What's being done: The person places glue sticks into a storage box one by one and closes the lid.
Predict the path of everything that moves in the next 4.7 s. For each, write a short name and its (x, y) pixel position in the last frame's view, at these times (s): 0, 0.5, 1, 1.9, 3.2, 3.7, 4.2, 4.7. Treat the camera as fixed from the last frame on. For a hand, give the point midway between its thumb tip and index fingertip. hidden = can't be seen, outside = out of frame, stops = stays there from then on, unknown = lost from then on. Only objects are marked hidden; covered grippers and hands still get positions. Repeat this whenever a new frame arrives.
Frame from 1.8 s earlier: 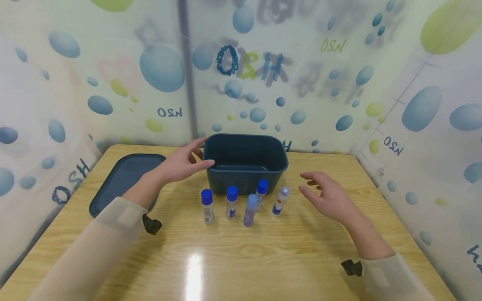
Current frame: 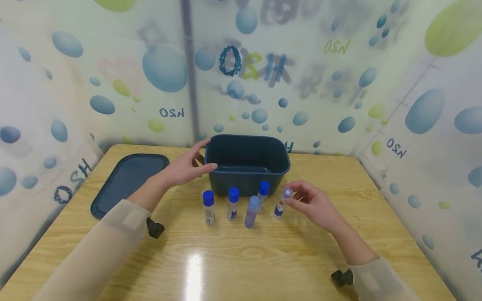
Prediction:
white glue stick with clear cap: (283, 203) (298, 181) (289, 150) (246, 150) (230, 157) stops
right hand: (282, 195) (299, 171) (291, 136) (245, 138) (227, 149) (226, 148) (227, 144) (233, 130)

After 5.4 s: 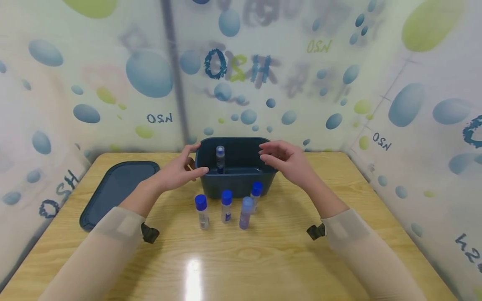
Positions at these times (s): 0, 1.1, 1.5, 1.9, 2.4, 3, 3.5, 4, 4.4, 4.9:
clear glue stick with blue cap: (255, 196) (255, 196) (255, 195) (255, 196) (255, 195) (262, 197) (270, 190) (273, 169) (268, 150) (257, 148)
right hand: (257, 153) (256, 189) (253, 189) (253, 189) (253, 190) (261, 191) (269, 183) (273, 158) (269, 138) (255, 136)

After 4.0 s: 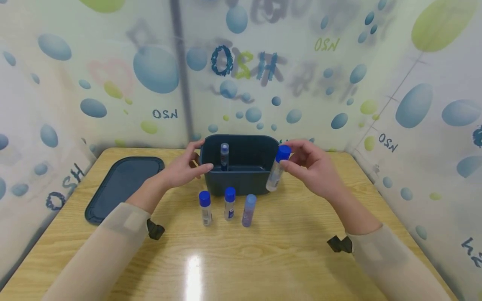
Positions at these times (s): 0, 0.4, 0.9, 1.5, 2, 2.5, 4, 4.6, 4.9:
clear glue stick with blue cap: (278, 168) (273, 149) (262, 147) (248, 149) (243, 150) (240, 157) stops
right hand: (279, 157) (275, 136) (261, 135) (246, 137) (240, 139) (237, 148) (236, 143) (248, 125) (251, 136)

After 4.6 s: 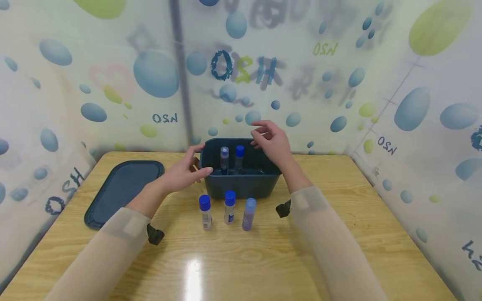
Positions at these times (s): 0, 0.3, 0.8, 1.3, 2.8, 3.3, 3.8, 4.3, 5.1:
purple glue stick with light blue cap: (249, 214) (249, 214) (249, 214) (249, 214) (259, 198) (272, 162) (269, 148) (260, 151) (255, 157)
right hand: (247, 129) (251, 139) (253, 177) (247, 202) (257, 190) (272, 150) (267, 134) (257, 138) (252, 146)

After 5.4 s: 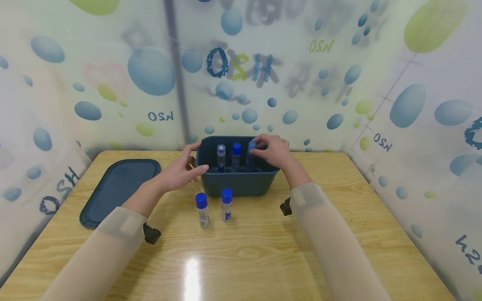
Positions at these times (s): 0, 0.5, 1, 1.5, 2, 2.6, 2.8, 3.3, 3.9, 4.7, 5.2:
right hand: (248, 147) (248, 149) (248, 148) (248, 145) (250, 141) (253, 134) (252, 135) (239, 161) (223, 190) (220, 198) (222, 200)

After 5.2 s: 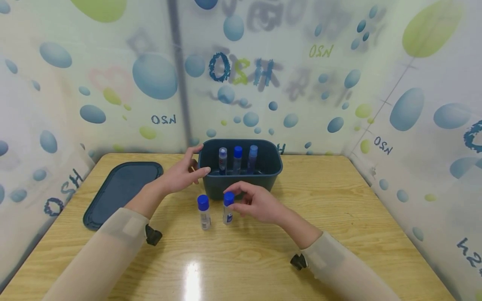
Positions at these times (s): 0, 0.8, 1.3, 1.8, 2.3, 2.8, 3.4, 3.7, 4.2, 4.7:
glue stick with blue cap and blue label: (228, 208) (230, 205) (233, 190) (241, 163) (250, 151) (242, 158) (228, 160) (228, 163) (226, 169) (225, 169)
right hand: (223, 202) (225, 197) (230, 179) (240, 150) (247, 139) (238, 147) (223, 150) (222, 155) (220, 163) (219, 164)

